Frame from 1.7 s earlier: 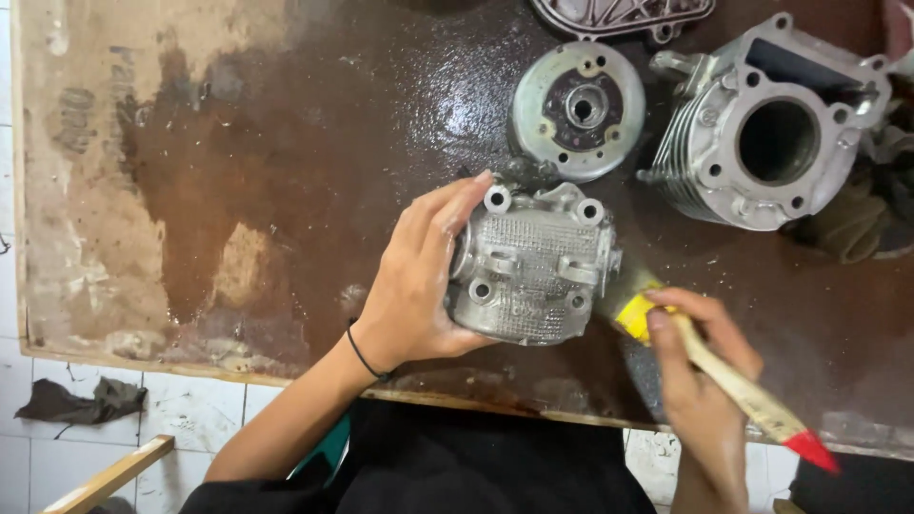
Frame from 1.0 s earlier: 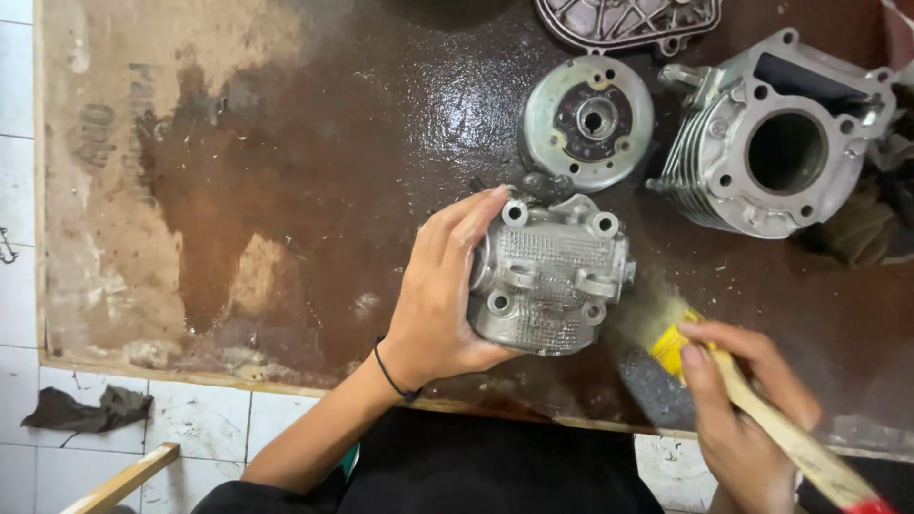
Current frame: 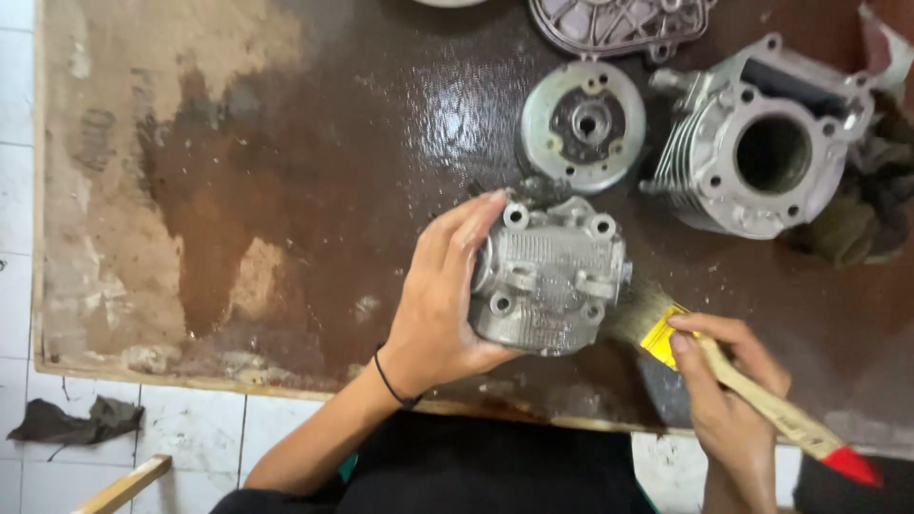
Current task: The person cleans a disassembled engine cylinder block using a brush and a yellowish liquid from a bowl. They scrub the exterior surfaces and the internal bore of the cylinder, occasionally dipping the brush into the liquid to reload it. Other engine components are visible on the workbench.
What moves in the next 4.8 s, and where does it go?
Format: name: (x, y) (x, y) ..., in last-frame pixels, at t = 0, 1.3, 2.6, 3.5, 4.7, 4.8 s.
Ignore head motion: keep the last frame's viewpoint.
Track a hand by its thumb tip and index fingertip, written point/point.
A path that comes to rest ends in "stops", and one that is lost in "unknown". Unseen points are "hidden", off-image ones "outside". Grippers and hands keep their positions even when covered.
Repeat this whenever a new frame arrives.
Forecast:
wooden paintbrush with yellow ferrule and red tip: (731, 377) (698, 429) (773, 290) (539, 307) outside outside
finned aluminium cylinder head: (548, 278) (550, 279) (560, 276) (529, 263) (546, 284) (546, 285)
left hand: (552, 330)/(495, 195) (543, 329)/(491, 196) (524, 323)/(552, 252) (541, 326)/(375, 181) (521, 320)/(469, 192) (522, 318)/(469, 191)
right hand: (684, 340)/(685, 330) (656, 385)/(691, 348) (707, 259)/(701, 246) (483, 332)/(456, 290) unknown

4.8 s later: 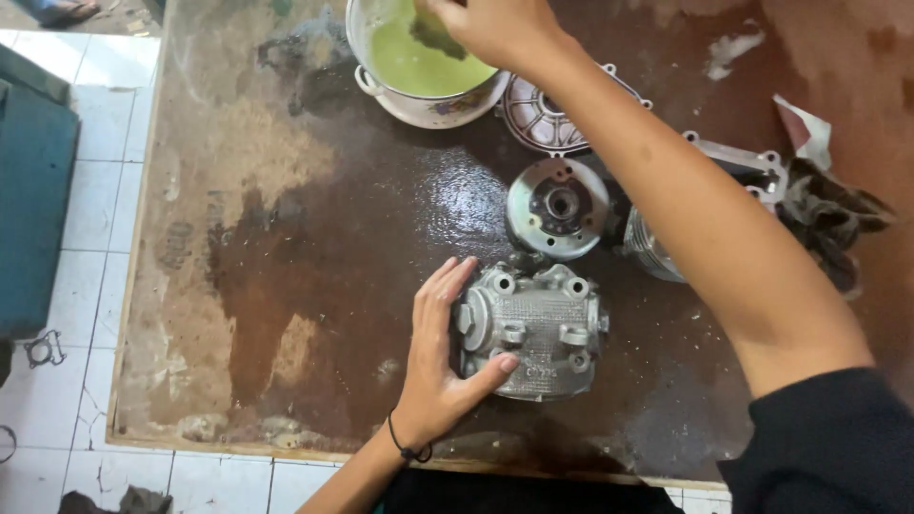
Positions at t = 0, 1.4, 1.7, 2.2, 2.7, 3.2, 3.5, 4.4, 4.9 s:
wooden paintbrush with yellow ferrule and red tip: (440, 29) (576, 67) (582, 296) (612, 335) (635, 380) (634, 367) (627, 339) (532, 443) (610, 431)
left hand: (514, 358)/(466, 263) (513, 357)/(461, 261) (530, 391)/(458, 262) (525, 384)/(466, 263) (539, 411)/(470, 268) (536, 406)/(470, 265) (536, 404)/(467, 266) (516, 364)/(474, 268) (539, 402)/(476, 271)
right hand: (428, 5)/outside (527, 107)/(512, 95) (526, 298)/(505, 270) (550, 319)/(534, 287) (600, 351)/(558, 315) (579, 340)/(549, 311) (577, 325)/(553, 288) (514, 452)/(491, 435) (559, 419)/(537, 367)

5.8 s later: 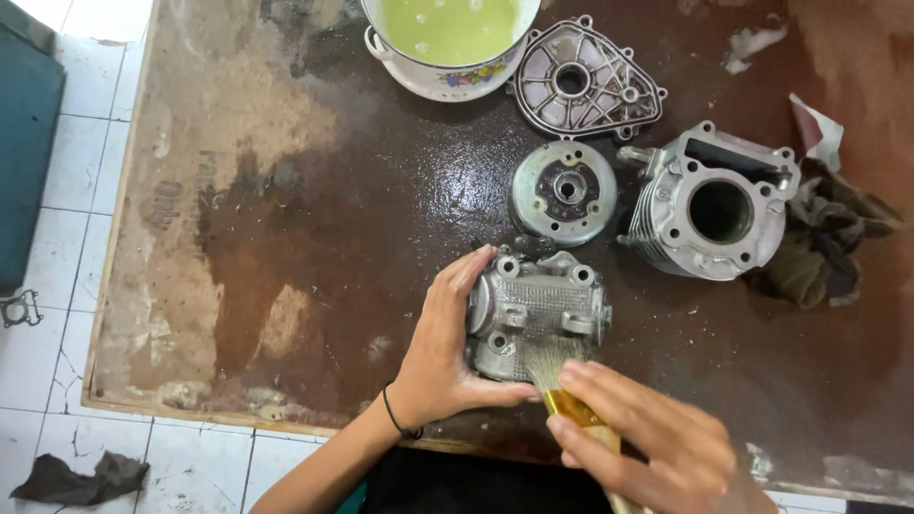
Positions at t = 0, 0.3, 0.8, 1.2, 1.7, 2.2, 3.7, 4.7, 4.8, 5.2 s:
wooden paintbrush with yellow ferrule and red tip: (597, 443) (602, 442) (666, 450) (673, 446) (687, 436) (682, 454) (649, 447) (661, 452) (665, 432) (680, 445)
left hand: (539, 393)/(482, 250) (536, 394)/(480, 251) (536, 392)/(480, 247) (538, 390)/(482, 248) (539, 390)/(484, 247) (539, 395)/(487, 246) (532, 364)/(490, 252) stops
right hand: (571, 445)/(562, 415) (568, 446)/(561, 419) (630, 446)/(626, 408) (629, 434)/(625, 399) (642, 416)/(645, 383) (628, 431)/(635, 398) (619, 511)/(617, 410) (650, 482)/(627, 410) (632, 431)/(627, 387) (659, 444)/(643, 402)

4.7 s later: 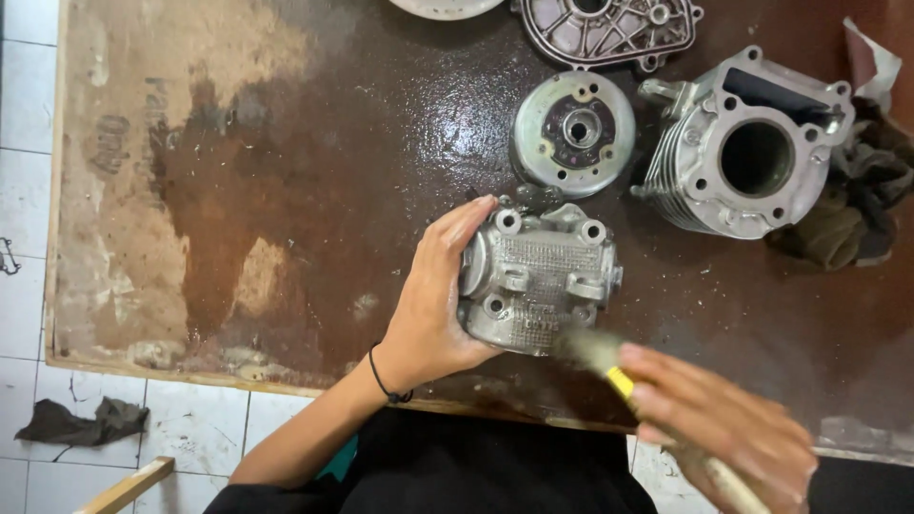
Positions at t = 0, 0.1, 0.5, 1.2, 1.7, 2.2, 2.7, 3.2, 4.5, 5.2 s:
wooden paintbrush with yellow ferrule and red tip: (671, 434) (679, 413) (690, 420) (739, 359) (752, 350) (753, 359) (665, 427) (642, 421) (457, 374) (314, 396)
finned aluminium cylinder head: (537, 280) (539, 277) (546, 274) (559, 275) (574, 267) (579, 278) (576, 285) (580, 303) (538, 255) (580, 294)
left hand: (532, 326)/(484, 201) (534, 328)/(486, 200) (532, 324)/(484, 198) (532, 326)/(483, 194) (533, 327)/(485, 193) (530, 330)/(484, 198) (528, 342)/(485, 201) (513, 359)/(508, 190) (467, 318)/(434, 183) (390, 281)/(387, 220)
right hand: (656, 461)/(637, 388) (639, 406)/(639, 363) (667, 416)/(654, 374) (704, 348)/(708, 324) (716, 334)/(720, 315) (695, 324)/(708, 307) (616, 414)/(629, 383) (606, 384)/(614, 375) (476, 349)/(430, 318) (367, 355)/(386, 343)

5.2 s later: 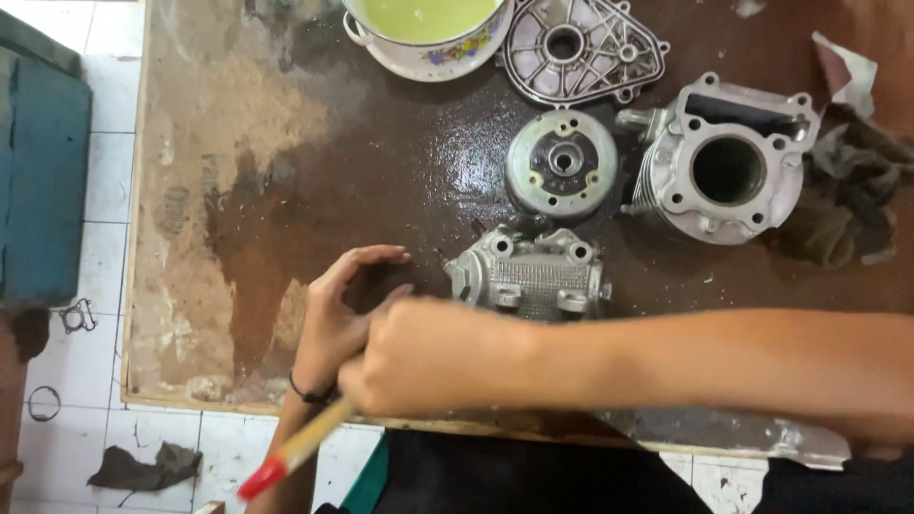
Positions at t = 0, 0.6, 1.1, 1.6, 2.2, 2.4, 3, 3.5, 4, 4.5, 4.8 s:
wooden paintbrush with yellow ferrule and red tip: (340, 408) (336, 357) (360, 294) (373, 255) (340, 297) (350, 399) (370, 225) (352, 300) (450, 248) (507, 178) (573, 106)
left hand: (407, 308)/(402, 255) (408, 277)/(396, 236) (413, 307)/(413, 256) (443, 318)/(438, 301) (457, 332)/(443, 279) (451, 327)/(447, 246) (454, 330)/(443, 270) (451, 328)/(441, 267) (455, 328)/(440, 266) (453, 327)/(442, 239) (453, 327)/(441, 233)
right hand: (386, 372)/(402, 361) (386, 372)/(405, 347) (374, 329)/(385, 312) (372, 289)/(411, 270) (385, 294)/(399, 276) (390, 434)/(393, 379) (384, 264)/(413, 239) (381, 312)/(408, 282) (418, 297)/(437, 275) (457, 235)/(457, 219) (506, 164)/(505, 154)

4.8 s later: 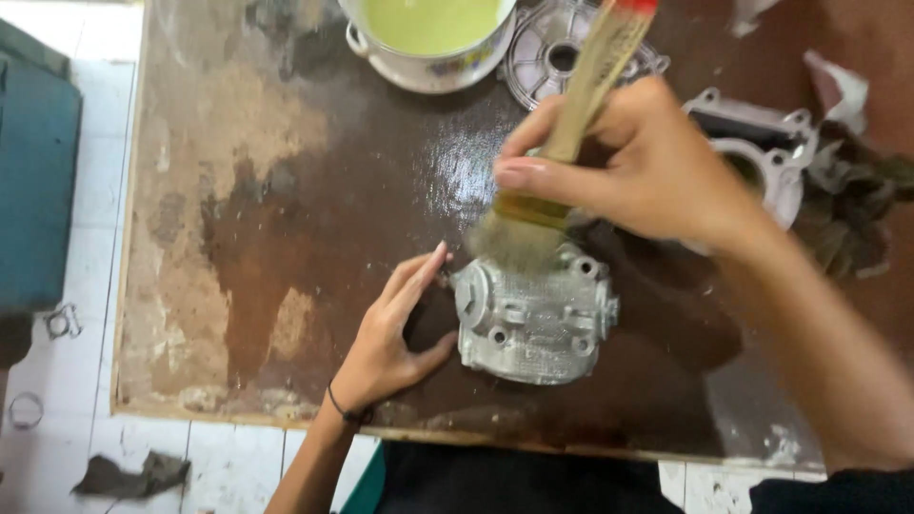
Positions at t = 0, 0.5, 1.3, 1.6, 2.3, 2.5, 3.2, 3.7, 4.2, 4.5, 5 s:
wooden paintbrush with yellow ferrule and red tip: (571, 126) (604, 176) (634, 139) (666, 139) (777, 140) (834, 140) (661, 459) (709, 351) (614, 371) (673, 359) (656, 303)
finned aluminium cylinder head: (534, 311) (534, 311) (537, 311) (535, 317) (530, 289) (539, 301) (514, 336) (500, 352) (529, 327) stops
left hand: (450, 340)/(440, 246) (437, 334)/(441, 244) (494, 375)/(484, 231) (494, 379)/(486, 239) (534, 285)/(529, 187) (548, 277)/(529, 171) (539, 277)/(513, 247) (487, 390)/(513, 220) (514, 365)/(509, 240) (520, 362)/(506, 242) (521, 359)/(505, 243)
right hand: (507, 180)/(505, 171) (561, 205)/(553, 197) (573, 181)/(569, 172) unknown

